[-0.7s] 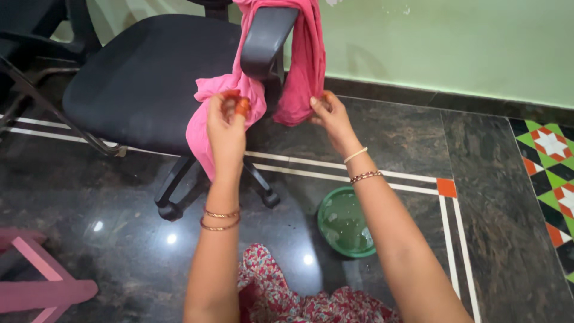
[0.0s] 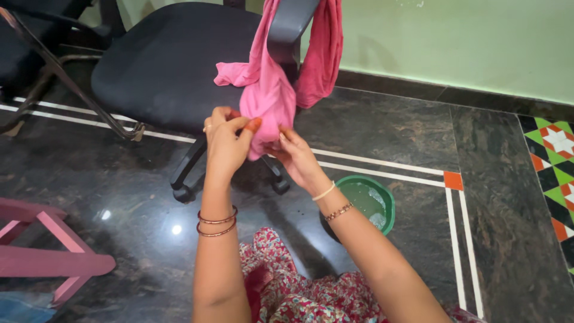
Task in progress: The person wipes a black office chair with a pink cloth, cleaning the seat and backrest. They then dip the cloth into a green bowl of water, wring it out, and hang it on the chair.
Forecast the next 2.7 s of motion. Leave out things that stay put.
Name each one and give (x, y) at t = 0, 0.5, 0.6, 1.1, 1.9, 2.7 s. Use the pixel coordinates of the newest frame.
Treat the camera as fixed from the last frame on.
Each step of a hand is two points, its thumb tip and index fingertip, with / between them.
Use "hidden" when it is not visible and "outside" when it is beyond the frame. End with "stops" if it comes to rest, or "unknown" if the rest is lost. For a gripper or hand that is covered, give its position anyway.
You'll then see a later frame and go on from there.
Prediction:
pink cloth: (269, 97) (268, 89) (269, 89) (265, 94) (276, 103) (290, 92)
left hand: (258, 125)/(251, 122) (275, 103)/(271, 93) (266, 100)/(269, 98) (255, 99)/(254, 98) (272, 126)/(267, 104) (337, 153)/(321, 139)
right hand: (281, 134)/(271, 126) (279, 107)/(267, 111) (276, 108)/(264, 111) (272, 139)/(269, 121) (293, 145)/(292, 136) (400, 173)/(402, 160)

